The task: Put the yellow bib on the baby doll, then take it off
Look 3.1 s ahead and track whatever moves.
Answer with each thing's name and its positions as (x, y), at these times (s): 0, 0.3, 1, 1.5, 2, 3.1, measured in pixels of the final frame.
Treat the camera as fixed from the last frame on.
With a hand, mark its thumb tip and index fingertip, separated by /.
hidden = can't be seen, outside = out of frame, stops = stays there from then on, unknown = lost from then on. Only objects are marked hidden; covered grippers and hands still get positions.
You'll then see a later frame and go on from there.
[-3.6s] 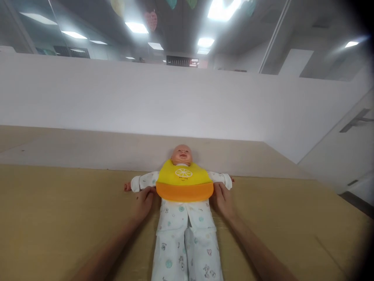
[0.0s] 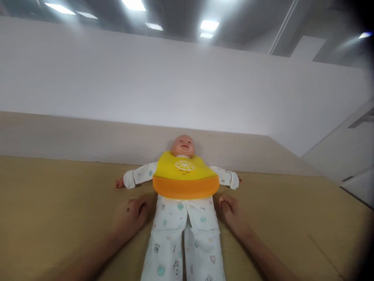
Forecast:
left hand: (144, 207)/(145, 215) (145, 208)/(147, 216) (147, 209)/(148, 218) (146, 208)/(148, 216) (148, 208)/(154, 185) unknown
right hand: (224, 204)/(224, 211) (220, 204)/(220, 211) (219, 208)/(216, 214) (217, 200)/(215, 199) (216, 199)/(218, 178) (240, 182)/(238, 185)

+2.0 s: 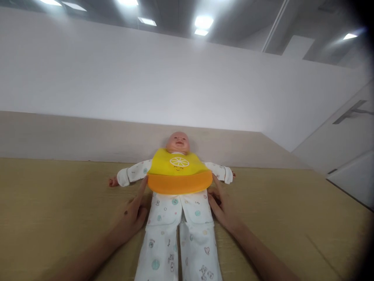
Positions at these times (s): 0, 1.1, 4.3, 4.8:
right hand: (210, 194)/(212, 174) (233, 176)/(231, 179) (231, 175)/(234, 181) (218, 220)/(221, 225)

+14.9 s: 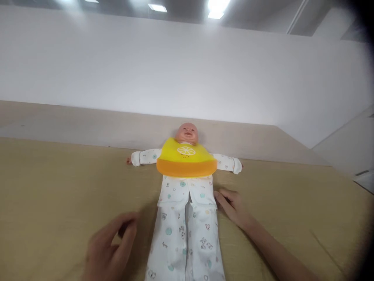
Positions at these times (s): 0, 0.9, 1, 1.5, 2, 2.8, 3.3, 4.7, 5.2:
right hand: (216, 193)/(225, 205) (242, 165)/(242, 172) (242, 164)/(242, 173) (239, 167)/(240, 171) (226, 175)/(233, 181) (215, 178)/(220, 184) (215, 173)/(216, 160) (218, 177)/(218, 179) (223, 174)/(223, 175)

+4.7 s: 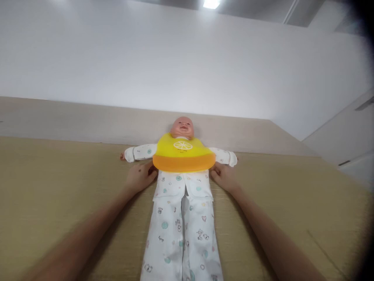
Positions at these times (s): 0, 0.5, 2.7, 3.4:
yellow bib with orange pocket: (183, 153) (183, 153) (182, 161) (185, 188)
baby doll in white pajamas: (183, 177) (183, 177) (182, 181) (184, 206)
left hand: (155, 170)/(154, 171) (154, 170)/(154, 172) (165, 120)/(170, 128) (166, 122)/(175, 130)
right hand: (214, 171)/(214, 173) (218, 167)/(219, 169) (196, 117)/(184, 125) (207, 120)/(192, 125)

